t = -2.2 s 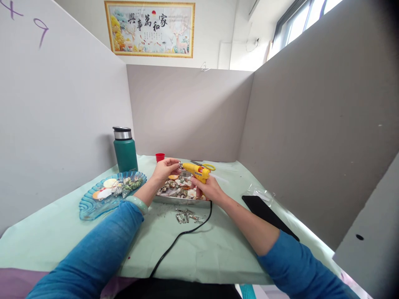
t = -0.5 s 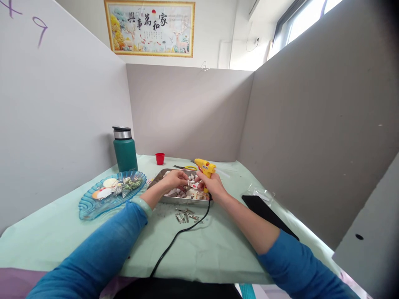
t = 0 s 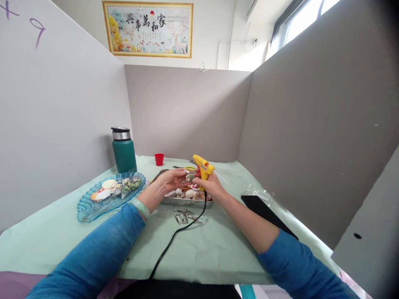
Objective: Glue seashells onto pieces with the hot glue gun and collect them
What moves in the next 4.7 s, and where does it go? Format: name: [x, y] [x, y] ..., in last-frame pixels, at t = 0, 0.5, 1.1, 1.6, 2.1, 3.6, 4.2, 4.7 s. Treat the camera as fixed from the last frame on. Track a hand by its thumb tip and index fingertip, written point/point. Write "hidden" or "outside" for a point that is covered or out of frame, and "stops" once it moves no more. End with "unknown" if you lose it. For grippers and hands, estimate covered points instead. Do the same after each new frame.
left hand: [188, 174]/[186, 170] [189, 170]/[186, 167] [194, 173]/[191, 171] [191, 174]/[193, 173] [189, 174]/[193, 173] [188, 170]/[193, 167] [196, 173]/[196, 167] [196, 176]/[195, 172]

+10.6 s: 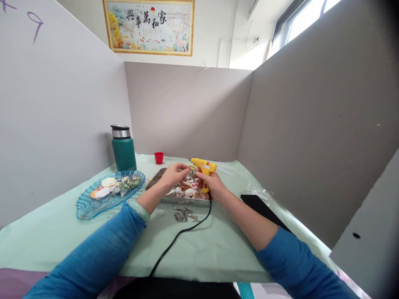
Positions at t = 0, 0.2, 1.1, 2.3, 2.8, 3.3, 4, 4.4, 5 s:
green speckled seashell piece: [193, 171] [194, 172] [194, 172] [193, 171] [188, 175] [182, 170] [184, 176] [181, 176] [161, 177]
left hand: [191, 171]/[190, 171] [194, 172]/[194, 170] [195, 174]/[194, 171] [191, 173]/[190, 174] [185, 175]/[186, 176] [183, 172]/[182, 173] [182, 178]/[182, 179] [180, 178]/[180, 180] [142, 171]/[143, 169]

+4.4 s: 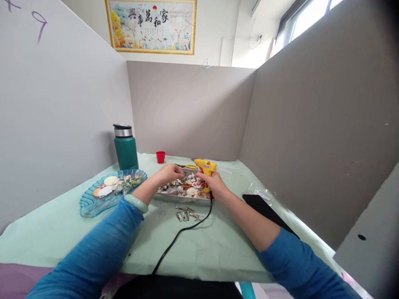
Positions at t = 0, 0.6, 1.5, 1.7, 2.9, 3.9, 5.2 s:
green speckled seashell piece: [182, 175] [164, 176] [136, 177] stops
left hand: [182, 177]/[181, 179] [143, 170]/[145, 168] [168, 176]/[168, 177] [165, 178]/[168, 178] [174, 175]/[174, 175] [172, 181]/[176, 180] [189, 173]/[192, 170]

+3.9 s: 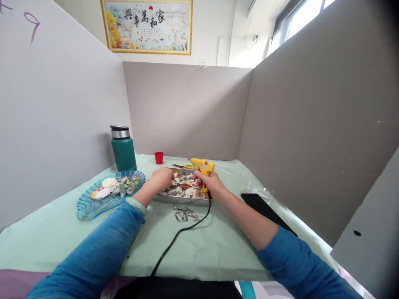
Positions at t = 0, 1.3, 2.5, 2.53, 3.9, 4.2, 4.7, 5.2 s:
small white and brown seashell: hidden [185, 174] [195, 173] [195, 173] [178, 160] stops
left hand: [171, 181]/[174, 181] [187, 174]/[190, 170] [196, 174]/[196, 173] [195, 173]/[196, 173] [179, 162]/[177, 159] stops

